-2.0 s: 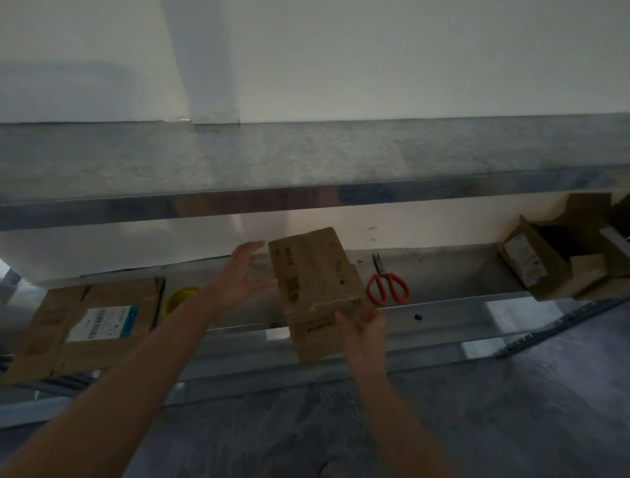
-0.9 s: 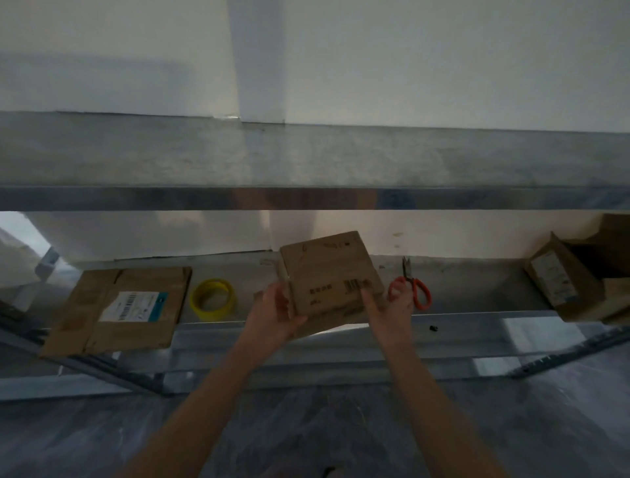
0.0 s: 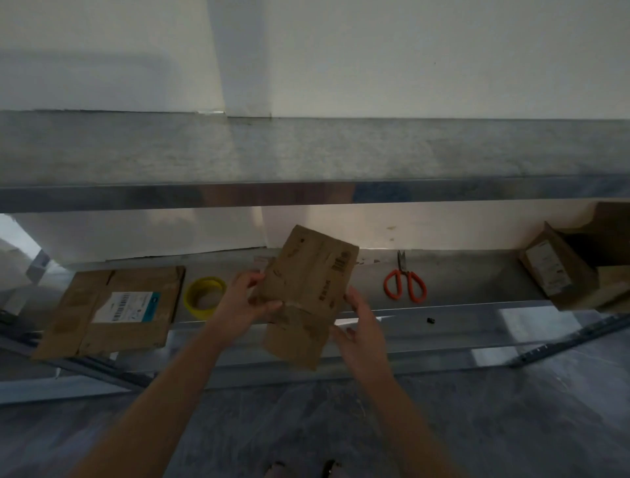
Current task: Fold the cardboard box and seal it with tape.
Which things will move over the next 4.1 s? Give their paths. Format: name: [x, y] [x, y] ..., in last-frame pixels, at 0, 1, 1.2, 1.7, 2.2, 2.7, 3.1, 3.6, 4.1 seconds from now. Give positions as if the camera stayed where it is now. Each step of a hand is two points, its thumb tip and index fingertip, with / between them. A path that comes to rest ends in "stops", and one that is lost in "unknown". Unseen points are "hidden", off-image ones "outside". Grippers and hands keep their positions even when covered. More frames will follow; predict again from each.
brown cardboard box with printed barcode: [307, 291] [332, 286] stops
yellow tape roll: [205, 298] [205, 298] [205, 298] [205, 298] [187, 325] [260, 353] [269, 321] [268, 326] [264, 314]
left hand: [281, 303]/[269, 278] [236, 321]/[232, 290] [191, 327]/[191, 295] [196, 316]/[208, 299] [192, 329]/[204, 314] [274, 348]/[269, 323] [288, 331]/[280, 308] [279, 324]/[277, 302] [279, 315]/[273, 299]
right hand: [324, 323]/[346, 285] [258, 327]/[262, 296] [228, 328]/[239, 298] [239, 321]/[241, 324] [233, 320]/[241, 326] [354, 323]/[368, 326] [391, 309]/[402, 310] [397, 306]/[408, 307] [383, 301]/[391, 304]

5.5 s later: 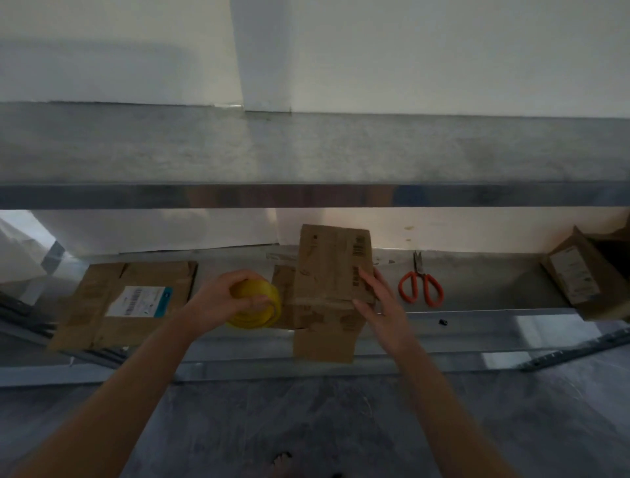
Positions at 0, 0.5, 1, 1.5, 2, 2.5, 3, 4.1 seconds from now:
yellow tape roll: [254, 303] [246, 289] [247, 302] [260, 320] [249, 316] [233, 316] stops
red-handled scissors: [419, 283] [419, 283] [419, 283] [419, 280] [429, 316] [317, 398] [279, 386] [283, 374]
left hand: [271, 301]/[267, 280] [261, 301]/[260, 284] [260, 309]/[259, 292] [274, 320]/[269, 306] [268, 312]/[265, 297] [260, 311]/[258, 301] [265, 310]/[262, 300] [267, 314]/[261, 305]
right hand: [350, 300]/[356, 270] [352, 297]/[358, 270] [419, 300]/[426, 281] [417, 284]/[432, 287] [427, 329]/[438, 318] [302, 404]/[325, 391] [264, 381]/[274, 377] [279, 378]/[275, 376]

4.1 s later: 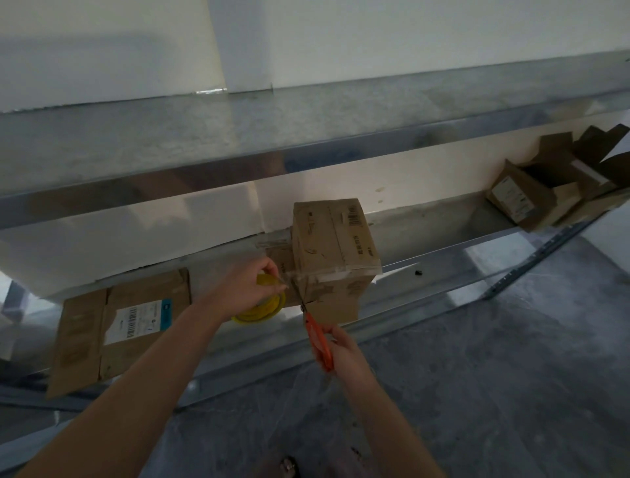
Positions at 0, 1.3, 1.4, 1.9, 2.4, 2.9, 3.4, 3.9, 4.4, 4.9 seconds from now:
yellow tape roll: [259, 298] [273, 289] [274, 292] [270, 295] [256, 292] [255, 292] [233, 303] [242, 311] [226, 323] [217, 278]
red-handled scissors: [315, 333] [402, 249] [396, 246] [388, 242] [397, 241] stops
left hand: [286, 284]/[279, 278] [285, 280]/[279, 273] [285, 283]/[279, 276] [281, 286]/[273, 278] [282, 278]/[276, 272] [272, 274]/[272, 275] [243, 285]/[248, 284] [259, 297]/[259, 291] [236, 319]/[237, 293] [238, 293]/[235, 275]
right hand: [313, 338]/[308, 337] [401, 254]/[410, 249] [397, 250]/[407, 246] [391, 252]/[394, 236] [334, 279]/[349, 254] [301, 268]/[324, 240] [316, 276]/[336, 241] [291, 303]/[293, 282] [249, 306]/[253, 306] [264, 295]/[264, 298]

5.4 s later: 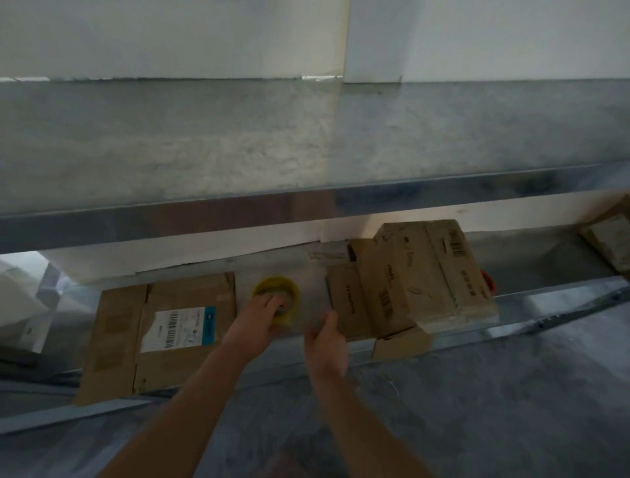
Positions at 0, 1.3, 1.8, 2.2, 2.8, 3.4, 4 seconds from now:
yellow tape roll: [276, 300] [262, 299] stops
left hand: [286, 325]/[285, 302] [428, 325]/[404, 306] [428, 314]/[414, 281] [432, 302]/[396, 268] [446, 296]/[401, 261] [431, 317]/[416, 267] [449, 288]/[416, 260]
right hand: [308, 326]/[320, 320] [477, 324]/[475, 295] [472, 312]/[473, 281] [457, 302]/[466, 278] [462, 302]/[470, 276] [476, 303]/[479, 281] [476, 306]/[484, 281]

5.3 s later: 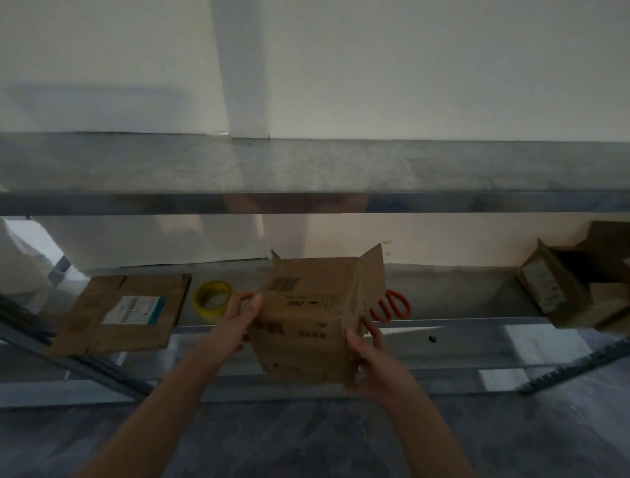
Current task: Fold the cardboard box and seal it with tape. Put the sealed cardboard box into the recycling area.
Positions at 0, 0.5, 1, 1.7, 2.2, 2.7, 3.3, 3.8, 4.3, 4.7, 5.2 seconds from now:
brown cardboard box with printed barcode: [313, 313] [345, 307] [338, 305] [512, 309] [558, 296] [533, 284] stops
left hand: [260, 292]/[261, 293] [294, 341]/[285, 319] [289, 339]/[284, 296] [424, 339]/[415, 295] [587, 360]/[553, 311] [547, 328]/[521, 293] [543, 336]/[509, 306] [322, 337]/[312, 305] [81, 343]/[73, 316] [89, 319]/[73, 308] [82, 322]/[75, 286]
right hand: [345, 328]/[353, 319] [363, 374]/[395, 305] [341, 352]/[398, 293] [493, 370]/[600, 334] [573, 355]/outside [564, 324]/[589, 313] [565, 354]/[581, 336] [356, 347]/[356, 320] [143, 337]/[159, 302] [151, 318]/[176, 289] [147, 321]/[170, 287]

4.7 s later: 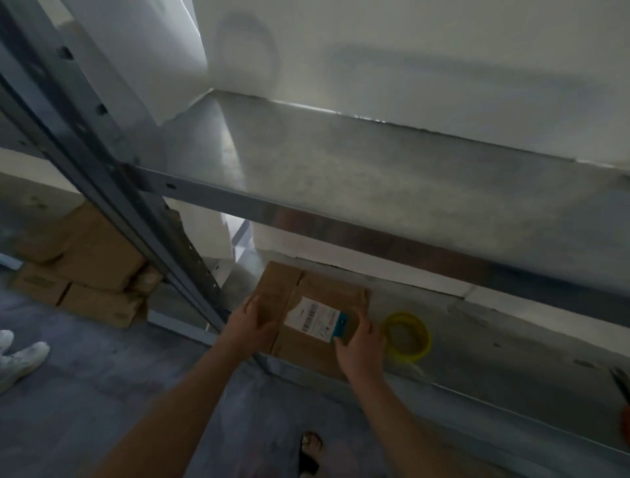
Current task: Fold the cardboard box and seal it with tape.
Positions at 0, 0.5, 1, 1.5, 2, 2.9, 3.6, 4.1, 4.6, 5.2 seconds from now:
cardboard box with white and blue label: [307, 319] [319, 324] [513, 373] [624, 407] [598, 388] [594, 401] [563, 390] [568, 395] stops
left hand: [279, 321]/[258, 297] [279, 327]/[273, 281] [482, 390]/[451, 315] [628, 448]/[588, 356] [575, 410]/[579, 364] [584, 400]/[577, 360] [581, 396]/[539, 347] [421, 372]/[411, 338] [381, 364]/[393, 357] [393, 349]/[411, 345]
right hand: [334, 337]/[360, 308] [349, 354]/[377, 319] [567, 427]/[628, 393] outside outside outside outside [484, 401]/[471, 364] [431, 382]/[435, 382] [424, 375]/[421, 358]

